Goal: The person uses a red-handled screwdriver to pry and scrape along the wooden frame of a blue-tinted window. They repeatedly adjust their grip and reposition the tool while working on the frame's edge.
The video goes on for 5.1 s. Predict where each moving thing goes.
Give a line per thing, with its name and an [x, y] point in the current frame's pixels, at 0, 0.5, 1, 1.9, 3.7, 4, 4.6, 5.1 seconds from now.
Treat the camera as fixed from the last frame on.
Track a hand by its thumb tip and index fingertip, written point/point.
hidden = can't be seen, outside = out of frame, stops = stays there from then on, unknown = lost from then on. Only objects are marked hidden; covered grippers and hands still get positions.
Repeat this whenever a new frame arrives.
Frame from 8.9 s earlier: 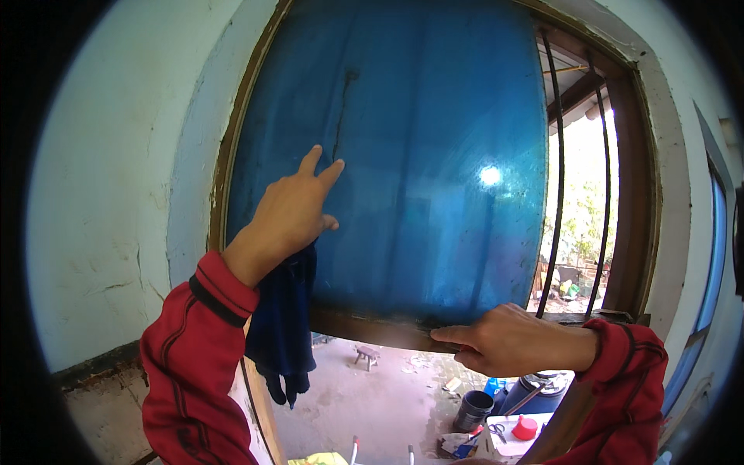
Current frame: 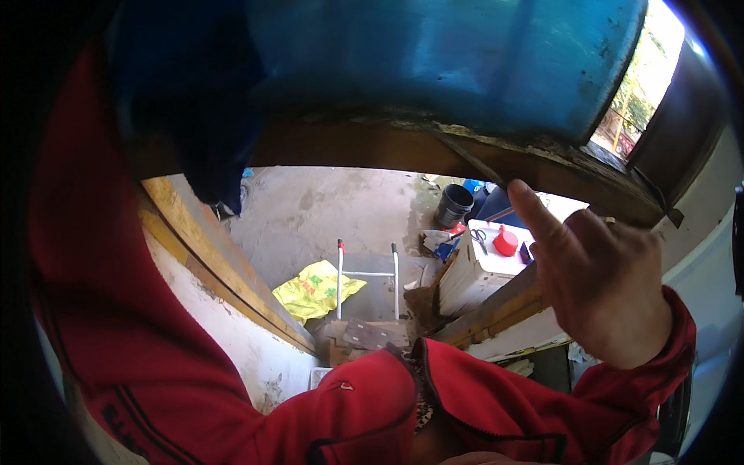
red-handled screwdriver: [500, 183] [486, 187] [482, 192] [494, 188] [635, 53] [632, 50] [623, 44] hidden
dark blue cloth: hidden hidden [178, 48] [216, 16] hidden hidden [111, 148] [106, 148]
right hand: [556, 253]/[519, 180] [545, 271]/[508, 190] [528, 271]/[509, 199] [553, 269]/[526, 188] [670, 106]/[667, 119] [640, 27]/[636, 39] outside/[612, 5] [585, 11]/[585, 27]

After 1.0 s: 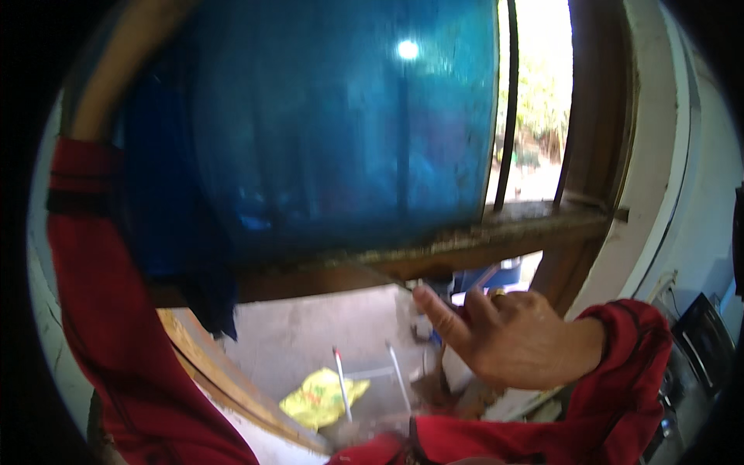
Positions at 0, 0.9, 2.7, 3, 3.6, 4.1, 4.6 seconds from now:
red-handled screwdriver: [410, 287] [415, 283] [530, 97] [526, 96] [518, 94] hidden hidden
dark blue cloth: [174, 198] [199, 175] hidden hidden [121, 264] [118, 264] [113, 268]
right hand: [469, 333]/[430, 287] [486, 325]/[439, 275] [574, 127]/[577, 139] [525, 69]/[527, 82] [493, 46]/[499, 61] [477, 83]/[483, 96] [481, 123]/[484, 134]

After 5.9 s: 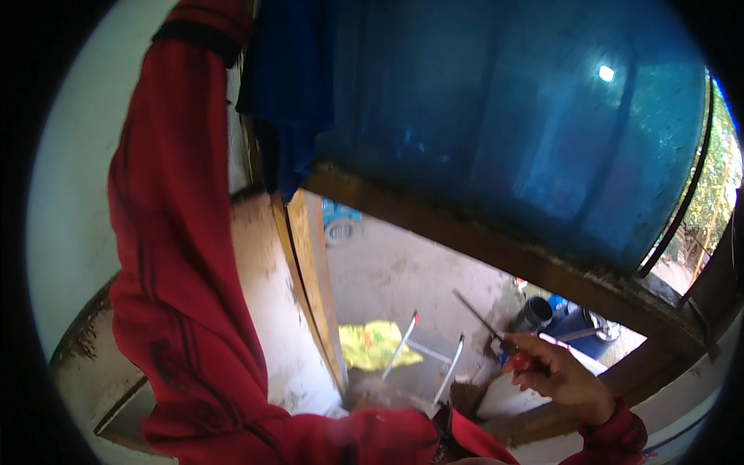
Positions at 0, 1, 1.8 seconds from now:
red-handled screwdriver: [502, 339] outside hidden
dark blue cloth: [288, 87] [397, 49] [528, 29]
right hand: [517, 383]/[507, 342] outside outside

